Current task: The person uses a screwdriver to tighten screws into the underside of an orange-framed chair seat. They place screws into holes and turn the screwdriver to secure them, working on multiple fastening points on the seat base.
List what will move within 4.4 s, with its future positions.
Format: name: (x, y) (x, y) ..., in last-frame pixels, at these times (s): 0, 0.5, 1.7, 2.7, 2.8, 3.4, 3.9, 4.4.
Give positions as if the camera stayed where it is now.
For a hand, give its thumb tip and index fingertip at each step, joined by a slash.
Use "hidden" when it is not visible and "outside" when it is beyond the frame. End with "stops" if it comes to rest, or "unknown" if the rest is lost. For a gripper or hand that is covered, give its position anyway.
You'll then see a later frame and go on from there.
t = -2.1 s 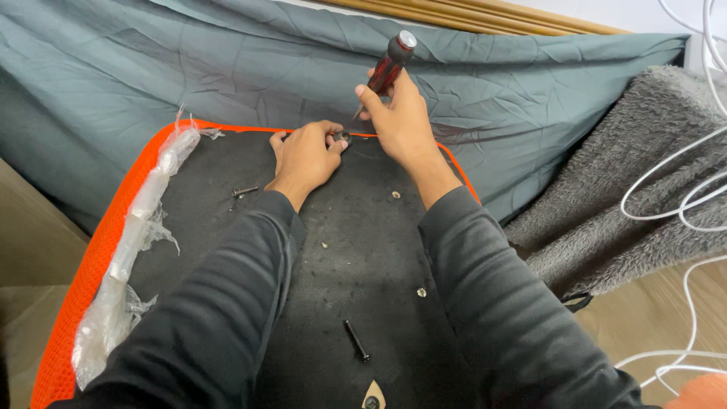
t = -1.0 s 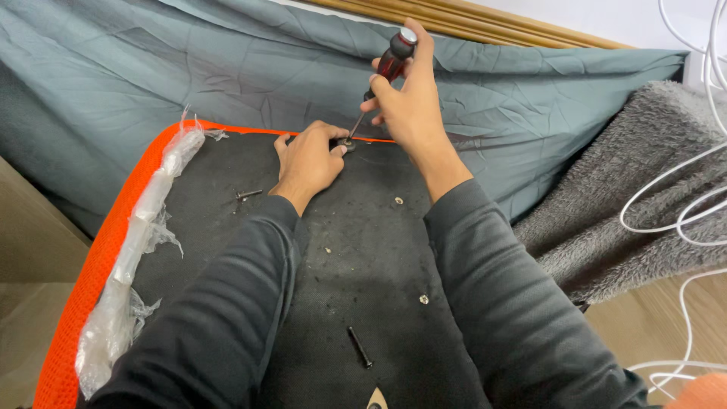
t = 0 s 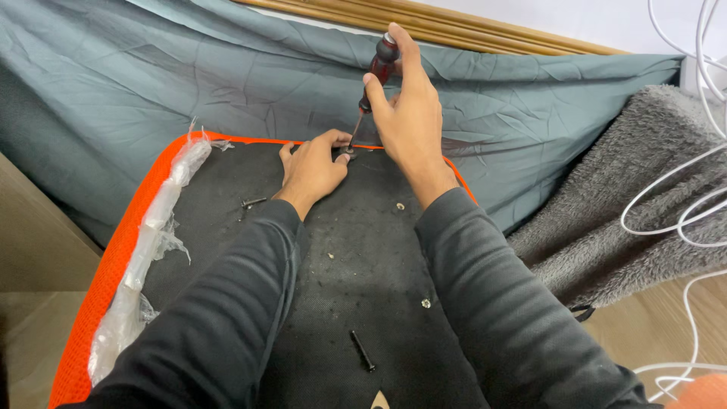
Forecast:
red and black screwdriver: (376, 80) (387, 80) (395, 88) (390, 81) stops
left hand: (345, 159)/(347, 140) (366, 144)/(355, 142) (358, 147)/(357, 145) (367, 155)/(356, 145) (367, 156)/(356, 148) (364, 151)/(357, 153) (368, 156)/(359, 147) (366, 165)/(360, 145)
right hand: (371, 83)/(398, 31) (381, 80)/(420, 48) (363, 129)/(366, 126) (361, 128)/(366, 128) (359, 128)/(365, 128) (371, 115)/(396, 88) (371, 102)/(391, 88) (382, 92)/(423, 40)

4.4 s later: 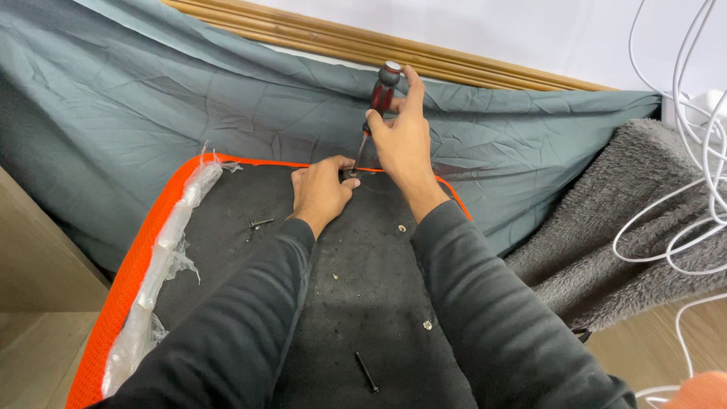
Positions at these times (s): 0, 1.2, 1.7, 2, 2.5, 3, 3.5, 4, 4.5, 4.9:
red and black screwdriver: (378, 107) (385, 107) (386, 107) (384, 108) (386, 110) (390, 96) (389, 97) (385, 96) (386, 106) (386, 105)
left hand: (357, 183)/(351, 164) (379, 158)/(362, 145) (382, 129)/(372, 121) (378, 133)/(374, 119) (375, 132)/(382, 118) (358, 139)/(364, 140) (368, 177)/(348, 148) (377, 181)/(332, 156) (374, 194)/(328, 172) (375, 195)/(328, 166)
right hand: (372, 115)/(410, 66) (380, 110)/(402, 61) (385, 108)/(408, 61) (379, 106)/(400, 63) (379, 107)/(401, 62) (385, 84)/(410, 37) (385, 92)/(411, 42) (378, 98)/(403, 48) (379, 96)/(407, 51) (383, 100)/(407, 56)

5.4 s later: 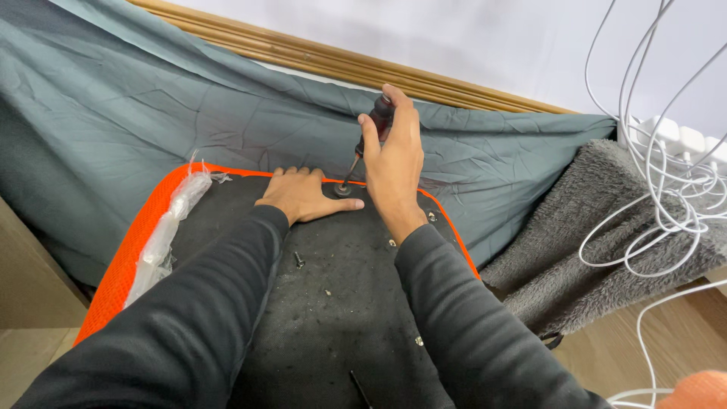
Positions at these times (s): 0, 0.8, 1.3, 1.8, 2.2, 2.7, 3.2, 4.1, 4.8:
left hand: (361, 209)/(316, 182) (356, 204)/(315, 184) (353, 201)/(316, 183) (351, 200)/(317, 182) (350, 199)/(315, 181) (350, 201)/(315, 182) (351, 203)/(315, 184) (341, 199)/(319, 181) (334, 196)/(320, 178)
right hand: (366, 121)/(388, 91) (374, 125)/(396, 94) (374, 129)/(403, 96) (374, 129)/(402, 88) (373, 127)/(399, 85) (370, 132)/(397, 96) (369, 129)/(397, 98) (364, 125)/(391, 92) (364, 134)/(391, 92)

